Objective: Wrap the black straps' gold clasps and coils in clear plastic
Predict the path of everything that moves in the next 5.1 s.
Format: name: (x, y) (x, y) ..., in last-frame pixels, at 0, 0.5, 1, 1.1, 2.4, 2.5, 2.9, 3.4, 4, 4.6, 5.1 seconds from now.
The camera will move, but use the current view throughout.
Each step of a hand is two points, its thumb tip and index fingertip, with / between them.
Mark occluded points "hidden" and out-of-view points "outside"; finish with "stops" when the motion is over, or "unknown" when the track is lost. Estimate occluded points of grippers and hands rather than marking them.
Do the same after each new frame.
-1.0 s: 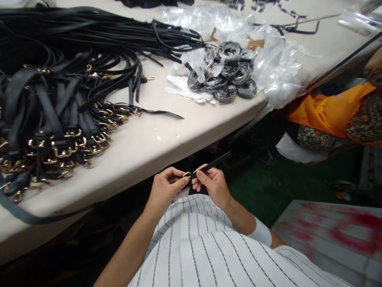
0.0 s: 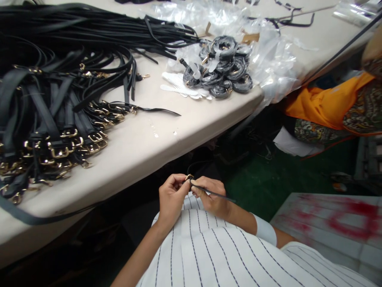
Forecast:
black strap with gold buckle and clasps: (191, 181) (194, 191) (192, 197) (192, 198) (181, 197) (181, 190) (176, 187) (165, 189) (164, 189) (171, 211) (174, 212)
left hand: (191, 179)/(188, 179) (193, 185)/(193, 187) (191, 191)/(191, 195) (191, 194)/(192, 193) (170, 194)/(172, 204) (161, 193)/(167, 201) (145, 196)/(153, 195) (145, 195)/(147, 184) (146, 191)/(154, 194) (154, 216)/(159, 219) (167, 216)/(161, 235)
right hand: (196, 188)/(190, 186) (199, 195)/(190, 192) (193, 202)/(188, 200) (192, 203)/(188, 203) (193, 186)/(190, 188) (199, 182)/(194, 183) (204, 179)/(202, 179) (188, 185)/(182, 176) (156, 196)/(151, 186) (163, 219)/(160, 215) (167, 228)/(161, 214)

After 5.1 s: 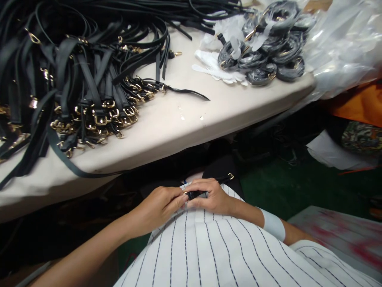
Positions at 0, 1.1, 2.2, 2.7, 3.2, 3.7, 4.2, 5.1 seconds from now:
black strap with gold buckle and clasps: (194, 195) (188, 194) (201, 185) (200, 179) (198, 171) (199, 172) (203, 177) (205, 182)
left hand: (188, 196)/(180, 211) (175, 191)/(180, 177) (190, 185)/(190, 186) unknown
right hand: (187, 206)/(182, 193) (192, 202)/(183, 181) (227, 194)/(208, 180) unknown

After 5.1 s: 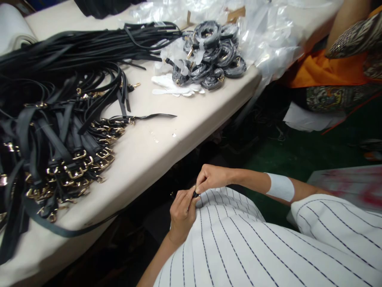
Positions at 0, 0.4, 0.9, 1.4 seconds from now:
black strap with gold buckle and clasps: (195, 195) (195, 196) (205, 206) (197, 197)
left hand: (196, 197)/(199, 186) (197, 199)/(196, 188) (207, 211)/(209, 203) (200, 200)/(200, 191)
right hand: (197, 192)/(199, 194) (201, 192)/(212, 200) (208, 205)/(219, 212) (198, 191)/(207, 202)

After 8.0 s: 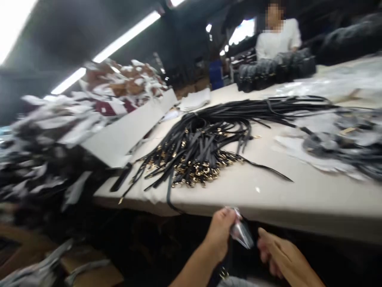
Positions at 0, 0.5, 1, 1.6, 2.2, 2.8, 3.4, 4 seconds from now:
black strap with gold buckle and clasps: (230, 249) (242, 254) (255, 259) (259, 268) (268, 263) (276, 263) outside outside
clear plastic sleeve: (241, 230) (236, 222) (269, 233) (263, 251) (264, 267) (276, 274) outside outside
left hand: (238, 210)/(239, 218) (237, 224)/(239, 225) (255, 234)/(271, 259) (269, 243)/(270, 252) (274, 278)/(260, 282) (279, 277)/(272, 286) outside outside

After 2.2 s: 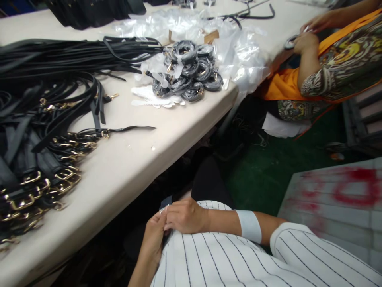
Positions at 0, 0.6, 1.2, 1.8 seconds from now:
black strap with gold buckle and clasps: (167, 204) (171, 197) (181, 206) (179, 205)
clear plastic sleeve: (165, 210) (173, 205) (177, 215) (173, 217)
left hand: (172, 210)/(168, 221) (174, 204)/(174, 213) (185, 210)/(180, 222) (180, 213)/(180, 219)
right hand: (160, 228)/(169, 222) (176, 206)/(175, 209) (181, 225)/(183, 226) (184, 229)/(183, 229)

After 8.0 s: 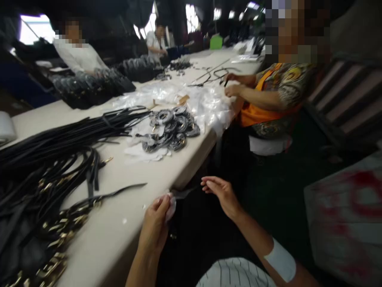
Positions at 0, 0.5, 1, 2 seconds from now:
black strap with gold buckle and clasps: (182, 194) (177, 204) (183, 200) (170, 216)
clear plastic sleeve: (170, 206) (173, 201) (183, 201) (163, 179)
left hand: (172, 197)/(172, 198) (174, 197)/(174, 198) (189, 202)/(191, 200) (156, 168)/(156, 177)
right hand: (206, 183)/(201, 182) (179, 206)/(178, 208) (191, 201)/(190, 206) (189, 222)/(179, 203)

